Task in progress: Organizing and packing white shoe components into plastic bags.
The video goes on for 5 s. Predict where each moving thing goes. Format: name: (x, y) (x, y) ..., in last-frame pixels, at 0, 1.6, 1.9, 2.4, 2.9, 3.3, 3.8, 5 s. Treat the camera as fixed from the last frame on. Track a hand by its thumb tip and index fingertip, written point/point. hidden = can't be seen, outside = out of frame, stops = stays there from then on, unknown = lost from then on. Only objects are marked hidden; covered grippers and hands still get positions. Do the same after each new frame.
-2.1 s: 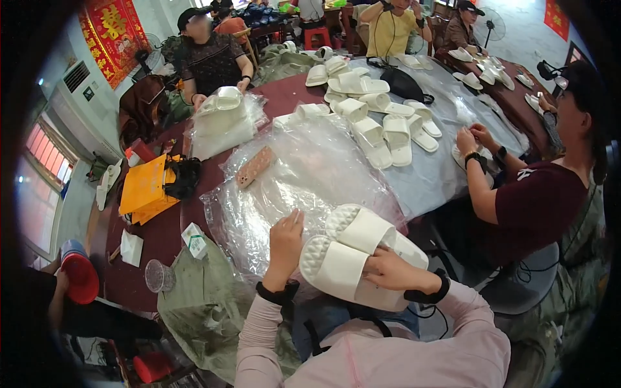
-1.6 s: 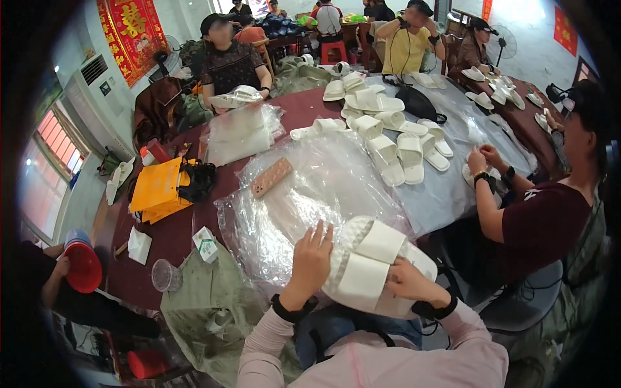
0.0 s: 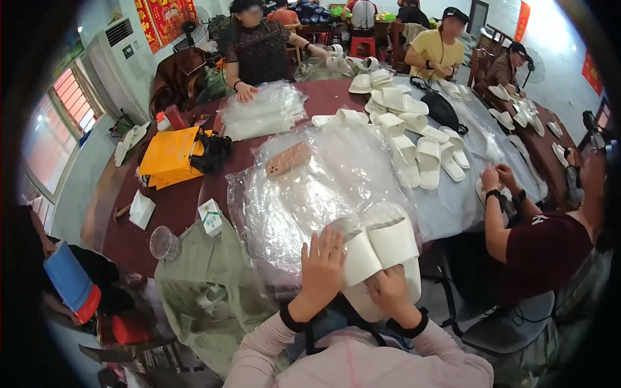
pair of white slippers: (378, 258) (241, 316) (177, 331) (97, 304) (207, 300) (225, 310) stops
clear plastic bag: (325, 209) (231, 324) (172, 336) (121, 303) (207, 300) (223, 308) stops
pair of white slippers: (417, 162) (417, 162) (417, 162) (417, 162) (417, 162) (417, 162) (417, 162) (438, 141)
left hand: (343, 255)/(341, 232) (327, 345)/(333, 329) (219, 332)/(223, 326) (168, 319)/(175, 319) (222, 287)/(226, 284) (219, 315)/(220, 309) (344, 258)/(341, 241) (364, 260)/(359, 237)
right hand: (370, 282)/(369, 266) (282, 318)/(253, 286) (266, 339)/(237, 313) (295, 329)/(274, 317) (310, 309)/(296, 293) (357, 258)/(357, 237) (383, 240)/(400, 218) (444, 163)/(445, 158)

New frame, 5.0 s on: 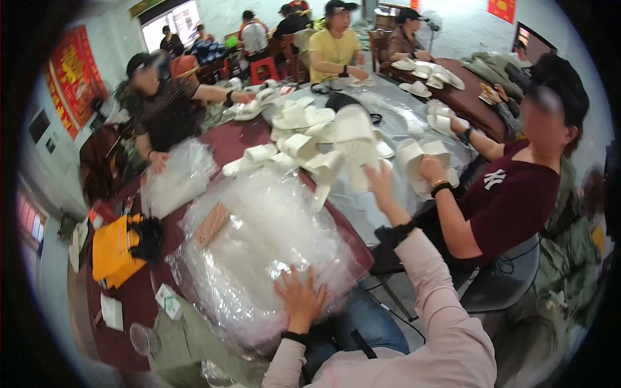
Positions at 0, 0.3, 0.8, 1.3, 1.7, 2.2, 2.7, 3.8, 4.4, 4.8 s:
pair of white slippers: (349, 150) (368, 118) (300, 202) (278, 236) (281, 236) (263, 241) (277, 232) (305, 253) (321, 319) (319, 329)
left hand: (325, 287)/(310, 267) (328, 282)/(314, 264) (329, 282)/(315, 263) (330, 283)/(317, 264) (332, 284)/(319, 266) (331, 286)/(319, 268) (330, 284)/(315, 265) (276, 313)/(266, 297) (268, 294)/(269, 281) (270, 292)/(269, 275)
right hand: (366, 166)/(367, 159) (402, 152)/(389, 133) (348, 211)/(336, 197) (316, 224)/(317, 210) (283, 250)/(278, 236) (273, 261)/(261, 238) (278, 252)/(265, 229) (303, 253)/(290, 241) (332, 318)/(312, 305) (331, 328)/(310, 321)

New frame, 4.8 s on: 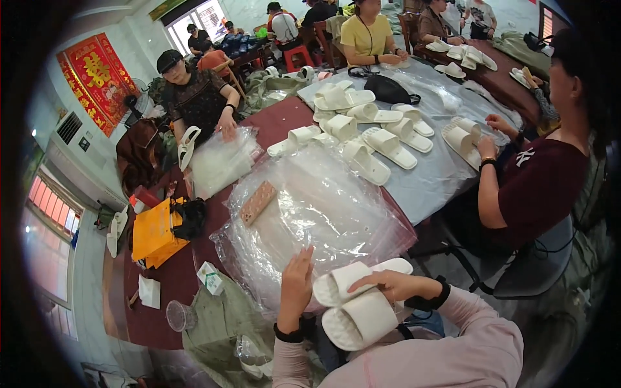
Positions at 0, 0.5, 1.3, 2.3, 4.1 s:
pair of white slippers: (359, 301) (376, 258) (335, 239) (327, 250) (265, 373)
clear plastic bag: (310, 231) (305, 231) (322, 223) (319, 254) (257, 367)
left hand: (312, 266)/(312, 249) (351, 269)/(341, 246) (313, 288)/(297, 274) (311, 295)/(313, 293) (341, 374)/(339, 371)
right hand: (371, 301)/(351, 293) (370, 275)/(356, 257) (346, 257)/(344, 221) (356, 340)/(345, 322) (292, 370)/(289, 371)

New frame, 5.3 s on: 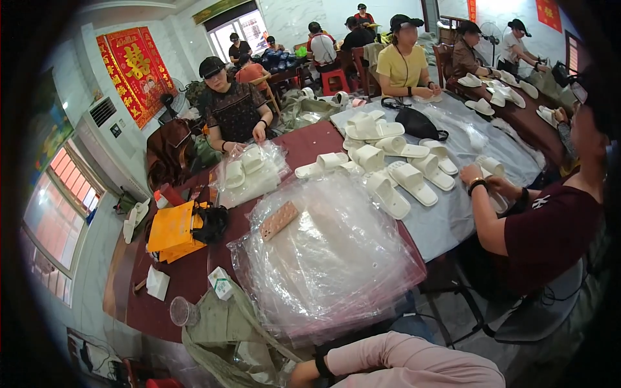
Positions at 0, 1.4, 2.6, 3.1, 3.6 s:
pair of white slippers: (400, 188) (400, 188) (393, 189) (406, 202) (409, 208)
left hand: (303, 376)/(303, 371) (368, 276)/(360, 257) (370, 289)/(368, 268) stops
right hand: (300, 387)/(300, 387) (360, 270)/(357, 249) (385, 212)/(390, 210) (419, 210)/(416, 214) (422, 221)/(425, 208)

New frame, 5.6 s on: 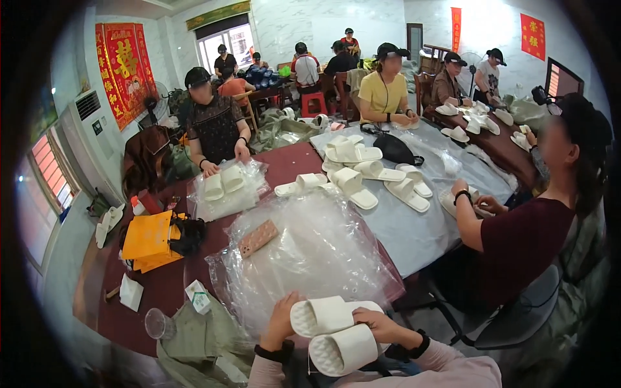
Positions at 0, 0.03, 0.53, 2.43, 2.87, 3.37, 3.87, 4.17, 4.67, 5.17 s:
pair of white slippers: (338, 333) (337, 335) (338, 336) (319, 270) (266, 297) outside (193, 384) (205, 384) (235, 372) (237, 370)
clear plastic bag: (303, 262) (302, 262) (304, 260) (307, 274) (265, 310) outside (191, 387) (203, 387) (242, 379) (243, 374)
left hand: (308, 312)/(304, 295) (307, 311)/(303, 295) (301, 293)/(303, 282) (335, 355)/(336, 332) (200, 335)/(183, 315) (147, 381)/(139, 368) (145, 385)/(146, 382) (156, 380)/(157, 379) outside/(238, 386) outside/(274, 381)
right hand: (354, 332)/(345, 324) (352, 335)/(343, 328) (355, 337)/(346, 329) (313, 293)/(313, 276) (312, 361)/(293, 352) (319, 322)/(312, 313) (325, 320)/(316, 312) (315, 343)/(304, 336) (312, 353)/(298, 347) (314, 354)/(304, 346)

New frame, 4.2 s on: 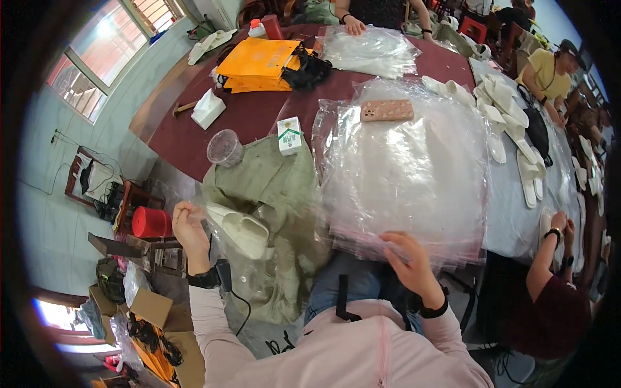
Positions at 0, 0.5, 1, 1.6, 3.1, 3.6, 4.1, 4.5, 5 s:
pair of white slippers: (238, 230) (271, 227) (273, 225) (280, 227) hidden hidden hidden hidden hidden
clear plastic bag: (233, 231) (273, 237) (276, 231) (285, 236) hidden hidden hidden hidden hidden
pair of white slippers: (494, 138) (494, 138) (494, 138) (494, 138) (494, 138) (494, 138) (494, 138) (475, 171) (481, 173)
left hand: (185, 208)/(188, 207) (260, 249)/(264, 242) (298, 266)/(297, 253) (315, 263)/(310, 268) (415, 228)/(423, 210) (416, 227)/(424, 209) (411, 225)/(419, 208) (415, 227)/(423, 211) (413, 228)/(423, 211)
right hand: (389, 250)/(386, 236) (379, 258)/(373, 244) (380, 260)/(377, 247) (406, 229)/(414, 211) unknown

